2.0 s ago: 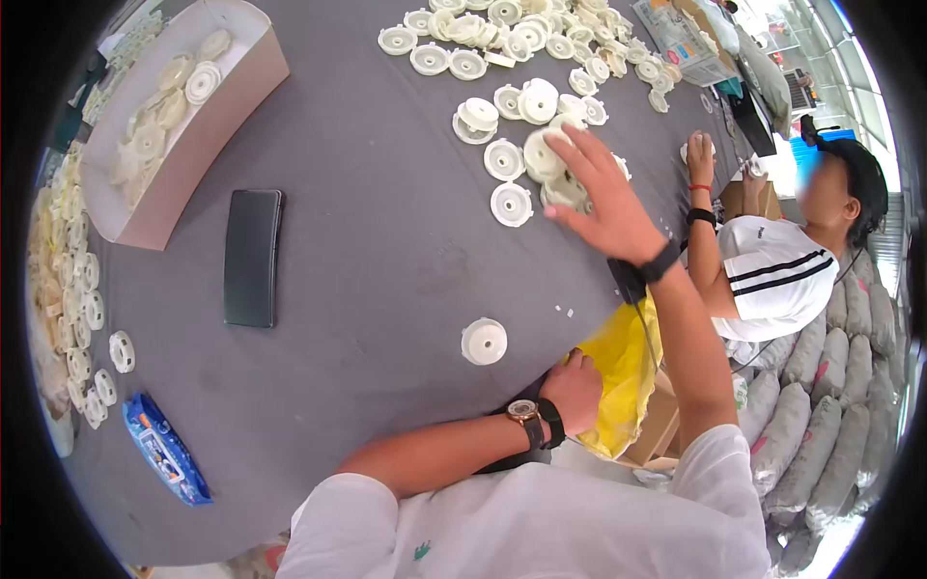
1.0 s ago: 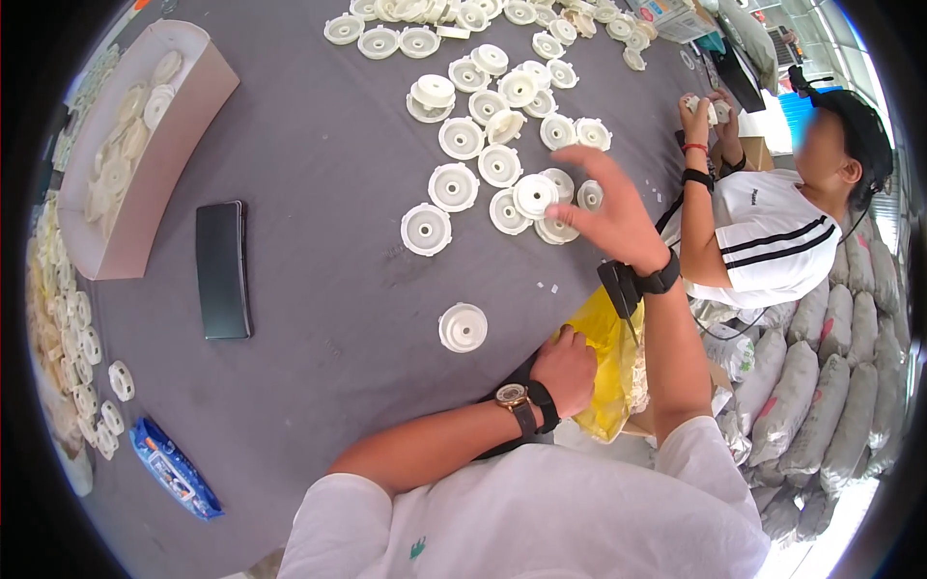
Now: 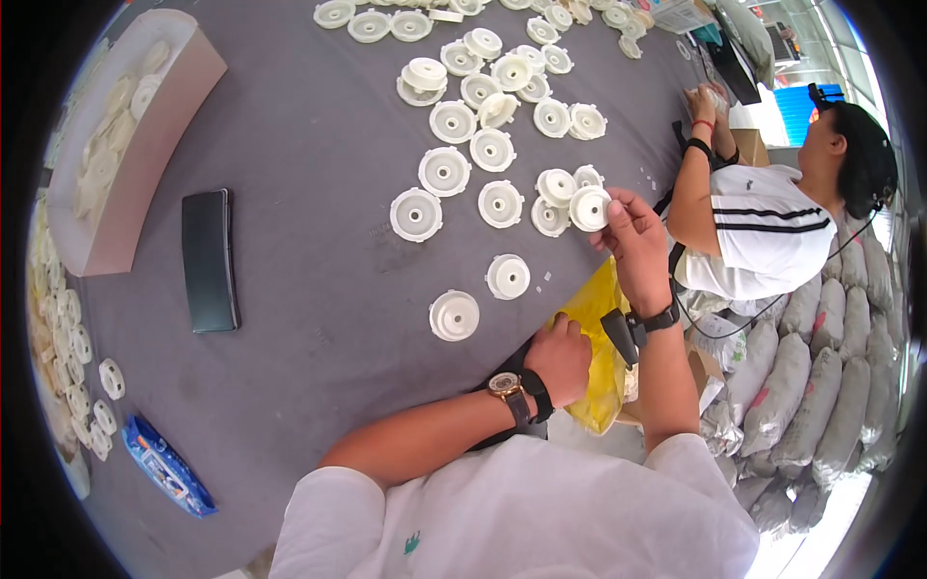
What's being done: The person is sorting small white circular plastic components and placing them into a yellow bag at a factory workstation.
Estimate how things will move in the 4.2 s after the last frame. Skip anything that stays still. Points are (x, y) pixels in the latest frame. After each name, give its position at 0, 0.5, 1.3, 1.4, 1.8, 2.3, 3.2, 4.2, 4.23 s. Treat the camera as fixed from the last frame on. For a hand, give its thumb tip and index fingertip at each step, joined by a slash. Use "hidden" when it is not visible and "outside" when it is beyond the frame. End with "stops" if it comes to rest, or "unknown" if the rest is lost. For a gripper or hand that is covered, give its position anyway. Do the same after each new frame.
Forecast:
white plastic disc: (589, 208) (564, 232) stops
white plastic disc: (556, 187) (556, 187) (556, 187) (556, 187) (556, 187) (556, 187) (556, 187) (590, 196) (584, 203)
white plastic disc: (587, 122) (587, 122) (574, 115) (559, 124) (500, 111) (499, 152) hidden hidden hidden
white plastic disc: (552, 117) (552, 117) (552, 117) (551, 127) (484, 111) (490, 154) hidden hidden hidden
right hand: (611, 202)/(597, 199) (604, 224)/(606, 194) (567, 133)/(561, 90) (549, 136)/(542, 97) (483, 123)/(483, 89) (498, 163)/(491, 133) (600, 268)/(611, 239) (571, 212)/(566, 180) (566, 218)/(560, 184)

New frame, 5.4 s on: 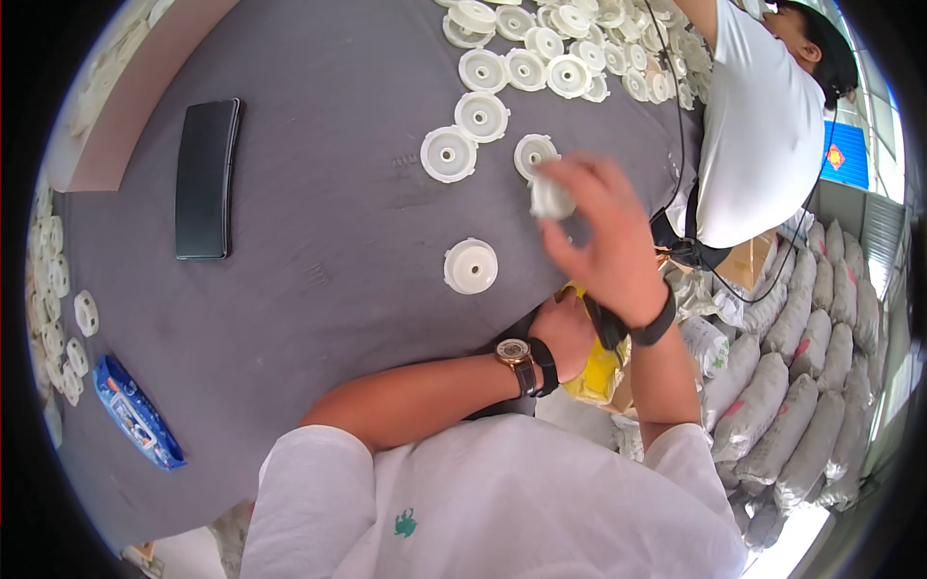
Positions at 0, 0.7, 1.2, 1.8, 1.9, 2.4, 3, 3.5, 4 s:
yellow plastic bag: (597, 371) (603, 358) (604, 343) (608, 317) (604, 325) (599, 326) (607, 281) (592, 301) (601, 320)
large white plastic disc: (481, 116) (462, 151) hidden hidden hidden hidden hidden hidden hidden
large white plastic disc: (482, 69) (482, 69) (472, 81) (619, 197) (635, 222) (625, 293) hidden hidden hidden
stack of white plastic discs: hidden hidden (476, 79) (675, 208) (686, 235) (660, 306) (601, 318) hidden hidden
left hand: (583, 330)/(582, 320) (576, 342)/(574, 336) (578, 342)/(573, 334) (572, 340)/(567, 333) (571, 340)/(565, 332) (570, 334)/(564, 319) (567, 337)/(554, 328) (572, 332)/(556, 321) (575, 331)/(562, 318)
right hand: (544, 225)/(533, 174) (477, 164)/(452, 124) (476, 101)/(461, 59) (689, 232)/(684, 179) (705, 257)/(695, 208) (676, 311)/(666, 279) (594, 326)/(608, 293) (586, 352)/(591, 329) (569, 270)/(572, 257)

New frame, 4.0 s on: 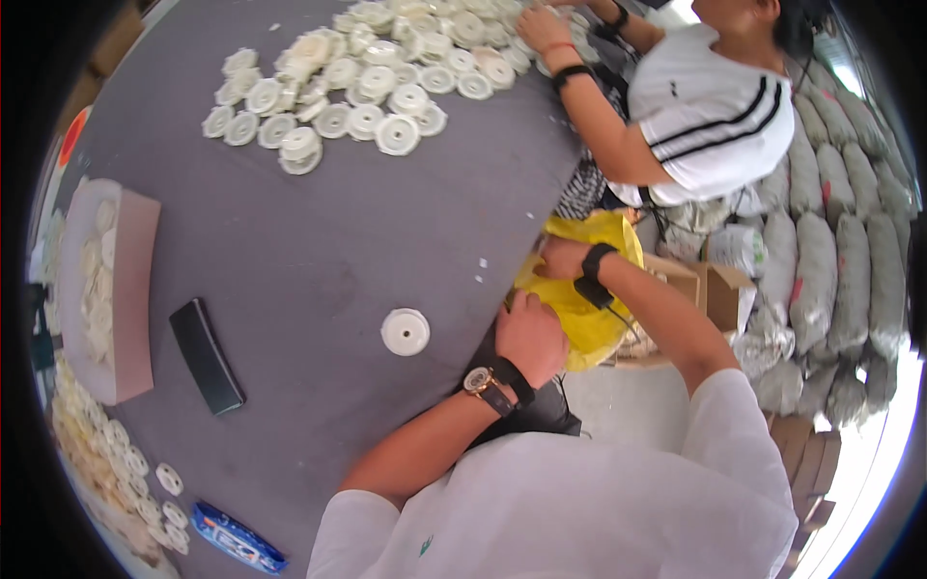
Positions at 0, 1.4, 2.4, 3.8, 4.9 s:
white plastic disc: hidden (397, 232) (397, 232) (396, 224) (488, 186)
white plastic disc: hidden (353, 207) (353, 207) (353, 207) (478, 196)
white plastic disc: hidden (441, 211) (446, 105) hidden hidden
left hand: (558, 327)/(542, 322) (564, 331)/(557, 324) stops
right hand: (539, 271)/(538, 257) (455, 224)/(437, 171) (431, 130)/(428, 94) (401, 237)/(388, 193) (502, 205)/(469, 184)

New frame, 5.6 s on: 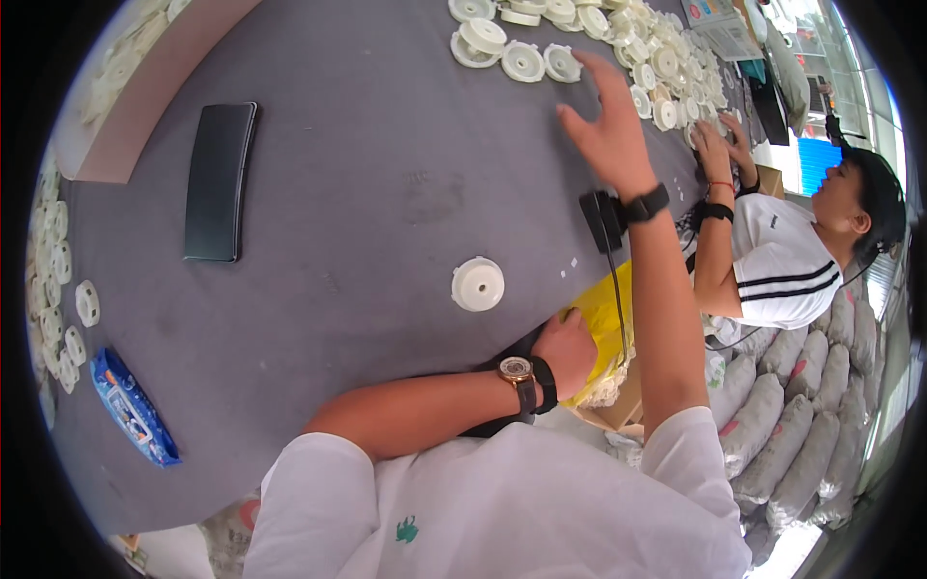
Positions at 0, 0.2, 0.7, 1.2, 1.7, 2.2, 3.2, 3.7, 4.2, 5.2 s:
yellow plastic bag: (604, 333) (607, 329) (616, 328) (612, 323) (609, 328) (613, 329) (606, 337) (605, 318) (612, 329) (582, 352)
white plastic disc: (562, 64) (568, 78) (561, 118) (568, 69) (518, 40) (569, 88) hidden hidden hidden hidden
left hand: (573, 362)/(569, 352) (574, 361)/(569, 352) (578, 356)/(574, 348) (578, 357)/(575, 350) (577, 357)/(573, 349) (577, 359)/(573, 349) (572, 354)/(569, 346) (571, 358)/(567, 350) (572, 363)/(567, 353) (580, 353)/(589, 332)
right hand: (565, 114)/(574, 68) (565, 98)/(570, 55) (587, 130)/(553, 85) (551, 87)/(552, 41) (506, 56)/(476, 11) (556, 83)/(544, 34) (620, 322)/(609, 296) (485, 3)/outside (571, 109)/(578, 60) (613, 220)/(622, 179)

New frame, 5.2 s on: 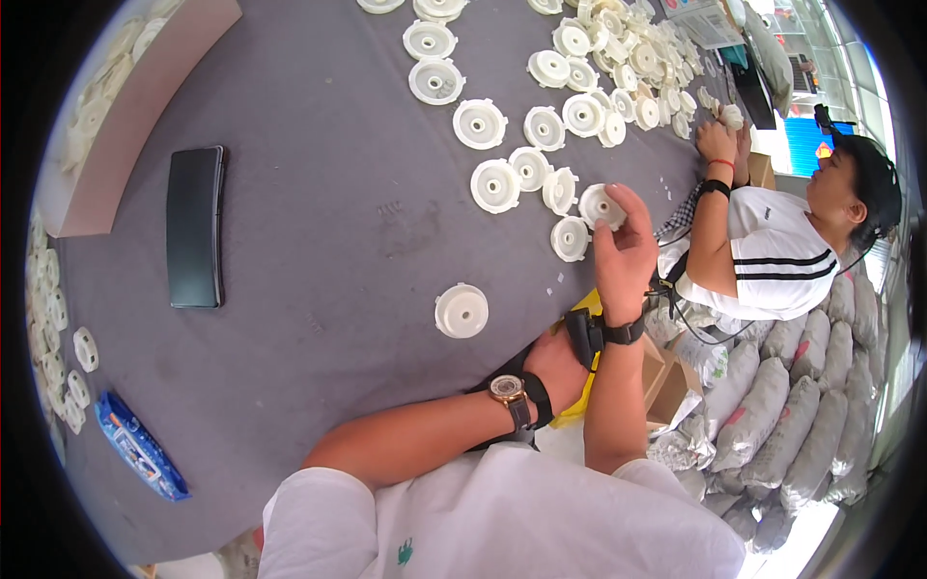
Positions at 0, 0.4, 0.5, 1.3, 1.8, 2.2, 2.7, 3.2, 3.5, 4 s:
yellow plastic bag: (579, 362) (595, 332) (590, 339) (591, 372) (605, 347) (610, 345) (603, 359) (593, 378) (606, 345) (593, 367)
cream tabbed plastic disc: (601, 207) (622, 229) (590, 258) (498, 303) stops
white plastic disc: (559, 190) (559, 190) (559, 190) (551, 178) (553, 172) hidden (500, 114) (489, 195) (557, 119) (585, 253)
large white plastic disc: (494, 185) (494, 185) (494, 185) (494, 185) (494, 185) (494, 185) (494, 185) (481, 199) (547, 121) (578, 251)
large white plastic disc: (479, 123) (479, 123) (479, 123) (479, 123) (479, 123) (479, 123) (475, 124) (482, 197) (550, 120) (581, 253)
left hand: (577, 364)/(586, 341) (582, 361)/(583, 348) (595, 360)/(598, 346) (574, 370)/(570, 363) (579, 367)/(575, 358) (575, 369)/(572, 360) stops
right hand: (603, 230)/(610, 187) (627, 232)/(632, 206) (600, 258)/(598, 232) (552, 197)/(538, 145) (540, 193)/(540, 133) unknown

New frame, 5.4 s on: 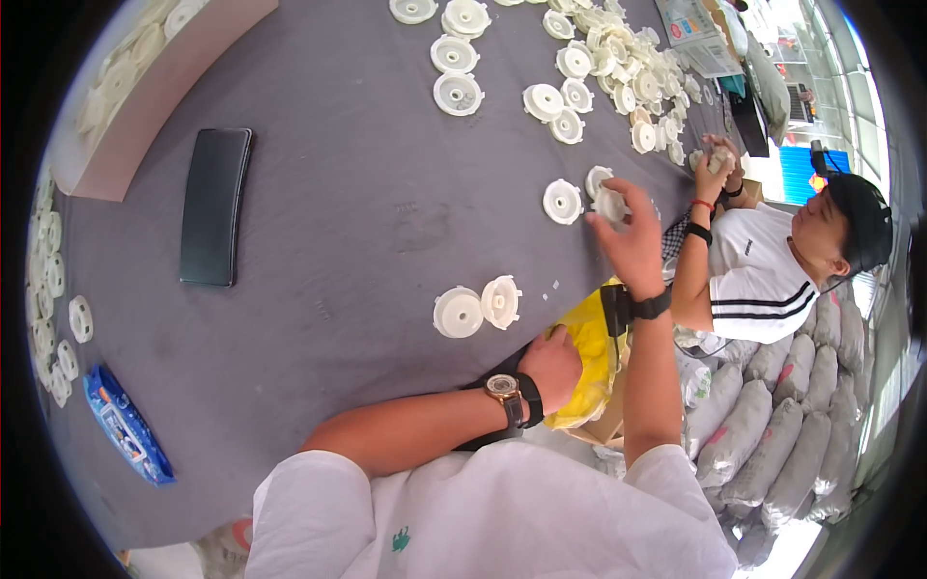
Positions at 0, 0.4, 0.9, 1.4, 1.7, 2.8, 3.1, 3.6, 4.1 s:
white plastic disc: (610, 204) (628, 195) (565, 200) (620, 95) (596, 90) hidden hidden hidden hidden
white plastic disc: (562, 201) (562, 201) (558, 202) (615, 96) (589, 90) hidden hidden hidden hidden
white plastic disc: hidden hidden hidden hidden hidden (648, 136) (652, 124) (571, 193) (462, 249)
right hand: (593, 218)/(606, 184) (612, 196)/(620, 164) (561, 206)/(561, 172) (593, 114)/(600, 86) (580, 105)/(578, 72) (647, 150)/(660, 133) (638, 130)/(654, 111) (560, 224)/(569, 170) (555, 112)/(560, 80)

